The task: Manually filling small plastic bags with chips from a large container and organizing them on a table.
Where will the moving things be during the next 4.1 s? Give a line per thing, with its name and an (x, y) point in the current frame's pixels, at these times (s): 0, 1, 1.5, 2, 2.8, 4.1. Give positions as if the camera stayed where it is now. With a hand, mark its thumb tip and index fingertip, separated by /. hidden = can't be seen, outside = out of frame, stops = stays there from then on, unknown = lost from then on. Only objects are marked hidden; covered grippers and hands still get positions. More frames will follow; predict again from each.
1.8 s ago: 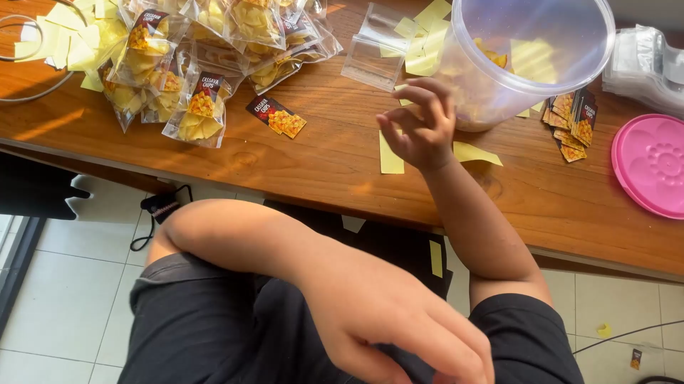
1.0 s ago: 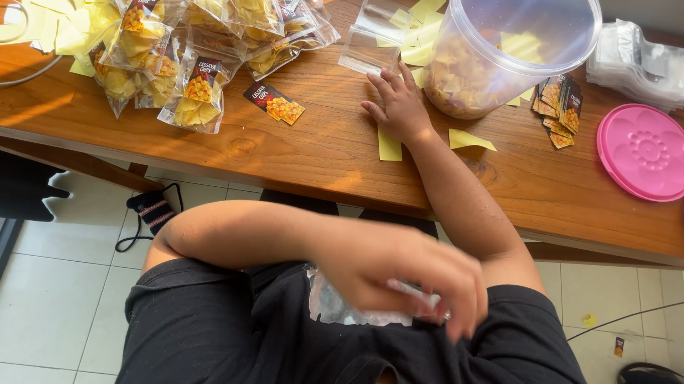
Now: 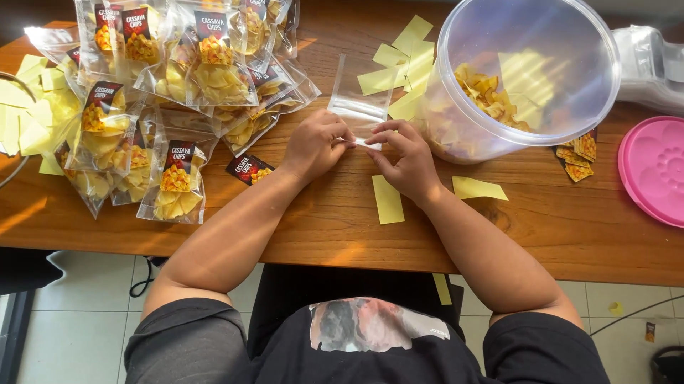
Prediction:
clear plastic zip bag: (360, 124) (354, 134) (356, 128) (328, 70) (334, 174) (320, 138)
cassava chips label sticker: (250, 170) (250, 170) (250, 170) (250, 170) (250, 170) (273, 187)
left hand: (353, 144)/(347, 144) (356, 162)/(354, 153) (353, 137)/(346, 139) (284, 93)/(289, 94) (323, 121)/(323, 124) (279, 199)/(269, 184)
right hand: (368, 151)/(369, 144) (374, 157)/(374, 145) (375, 149)/(371, 136) (357, 175)/(355, 149) (357, 180)/(346, 154) (353, 186)/(345, 166)

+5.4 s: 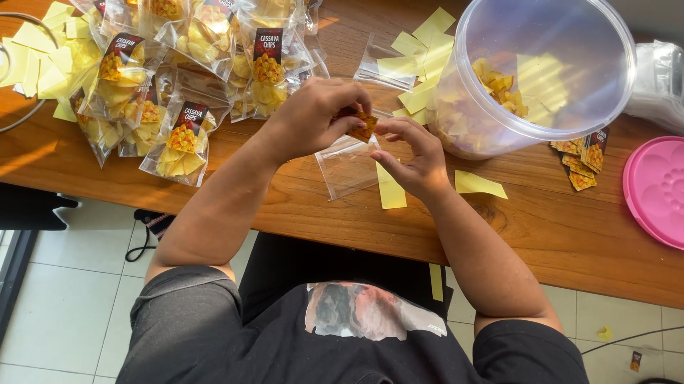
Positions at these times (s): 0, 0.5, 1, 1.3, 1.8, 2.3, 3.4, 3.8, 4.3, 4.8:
cassava chips label sticker: (361, 126) (376, 97) (380, 102) (383, 97) (382, 97) (380, 96) (379, 98) (378, 98) (383, 96) (384, 101)
left hand: (367, 123)/(367, 111) (393, 130)/(386, 124) (385, 145)/(382, 144) (385, 142)/(381, 145) (386, 140)/(381, 143) (385, 142)/(381, 145) (384, 143)/(380, 144) (384, 143)/(378, 144) (379, 138)/(376, 144) (379, 135)/(373, 141)
right hand: (370, 154)/(377, 125) (395, 130)/(401, 109) (398, 138)/(397, 132) (392, 142)/(393, 136) (388, 147)/(389, 139) (389, 149)/(390, 142) (389, 148)/(390, 142) (389, 147)/(389, 141) (384, 148)/(387, 141) (386, 140)/(392, 126)

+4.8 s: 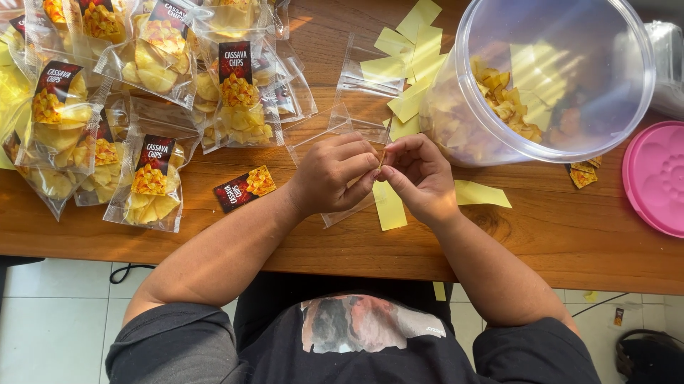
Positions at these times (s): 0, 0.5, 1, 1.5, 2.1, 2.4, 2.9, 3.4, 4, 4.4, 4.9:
clear plastic zip bag: (326, 149) (326, 149) (326, 149) (326, 149) (326, 149) (326, 149) (326, 149) (326, 149) (326, 149) (326, 149) (334, 192)
cassava chips label sticker: (385, 146) (377, 134) (379, 133) (386, 132) (365, 159) (363, 164) (397, 121) (396, 126) (396, 121) (399, 187) (441, 143)
yellow sticker backing paper: hidden hidden (378, 131) (385, 129) (356, 184) (349, 212) (542, 164) (537, 165) stops
left hand: (377, 171)/(371, 176) (378, 168)/(371, 172) (378, 165)/(373, 170) (381, 162)/(374, 170) (362, 137)/(367, 146) (357, 133)/(364, 142) (357, 132)/(361, 144) (354, 139)/(360, 142) (352, 136)/(352, 138) (376, 160)/(376, 155) (339, 175)/(344, 132)
right hand: (383, 169)/(388, 152) (383, 166)/(390, 153) (381, 165)/(390, 151) (382, 166)/(388, 155) (366, 209)/(363, 213) (366, 242)/(357, 253) (508, 201)/(475, 226) (572, 122)/(580, 120) (665, 217)/(637, 202) (385, 189)/(396, 175) (426, 163)/(439, 140)

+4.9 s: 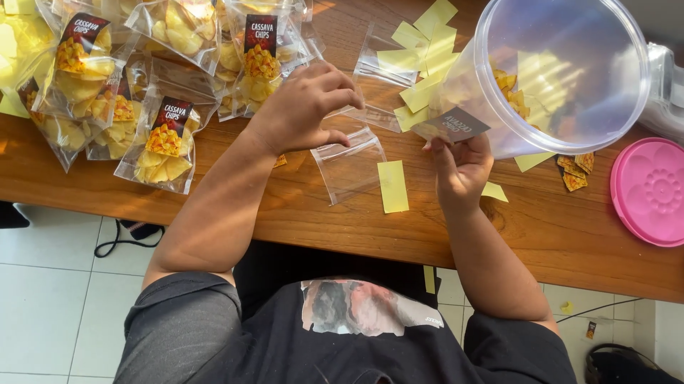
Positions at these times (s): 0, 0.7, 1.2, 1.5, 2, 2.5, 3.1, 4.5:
clear plastic zip bag: (348, 160) (363, 154) (365, 153) (364, 144) (363, 141) (368, 143) stops
cassava chips label sticker: (451, 126) (380, 145) (356, 142) (357, 139) (404, 115) (367, 129) (357, 133) (360, 136)
left hand: (350, 150)/(359, 108) (365, 166)/(361, 105) (360, 137)/(357, 109) (346, 160)/(356, 109) (349, 167)/(357, 111) (363, 156)/(355, 123) (357, 158)/(356, 90) (356, 169)/(353, 93)
right hand: (435, 144)/(450, 122) (403, 149)/(399, 145) (376, 142)/(375, 148) (377, 143)/(370, 147) (411, 132)/(418, 131) (381, 146)/(393, 147) (374, 149)/(381, 150) (378, 152)/(382, 152)

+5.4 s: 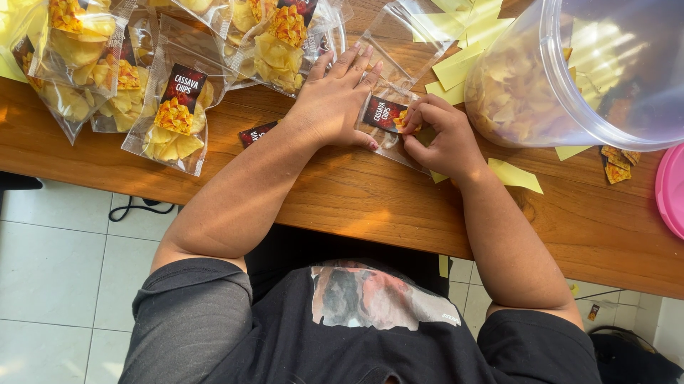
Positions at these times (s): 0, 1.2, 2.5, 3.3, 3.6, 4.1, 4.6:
left hand: (379, 150)/(379, 65) (378, 151)/(379, 67) (382, 120)/(378, 65) (376, 113)/(377, 66) stops
right hand: (407, 134)/(411, 135) (410, 135)/(410, 134) (409, 135)/(411, 135) (411, 133)/(413, 135) (414, 133)/(413, 134) (428, 130)/(415, 116) (381, 150)/(377, 124)

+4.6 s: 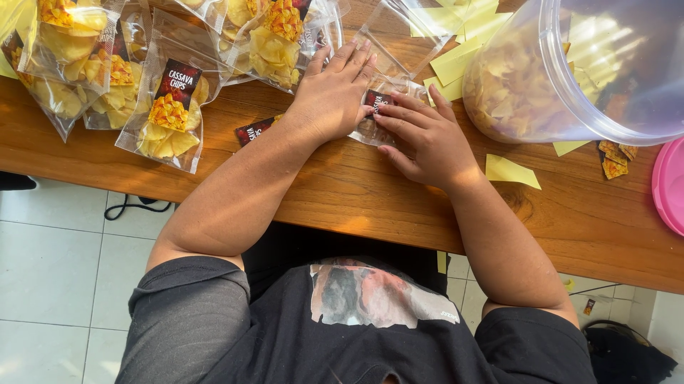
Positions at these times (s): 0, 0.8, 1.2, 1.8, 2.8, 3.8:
clear plastic zip bag: (385, 112) (392, 121) (390, 118) (390, 118) (384, 117) (396, 103)
cassava chips label sticker: (382, 103) (393, 110) (393, 108) (390, 110) (376, 103) (413, 102)
left hand: (374, 107)/(374, 57) (375, 106)/(389, 68) (384, 114)/(387, 64) (379, 111)/(385, 64) (375, 104)/(380, 60) (399, 66)/(393, 18)
right hand: (379, 145)/(375, 119) (418, 141)/(415, 134) (395, 137)/(386, 124) (403, 135)/(396, 126) (382, 134)/(376, 99) (413, 117)/(418, 97)

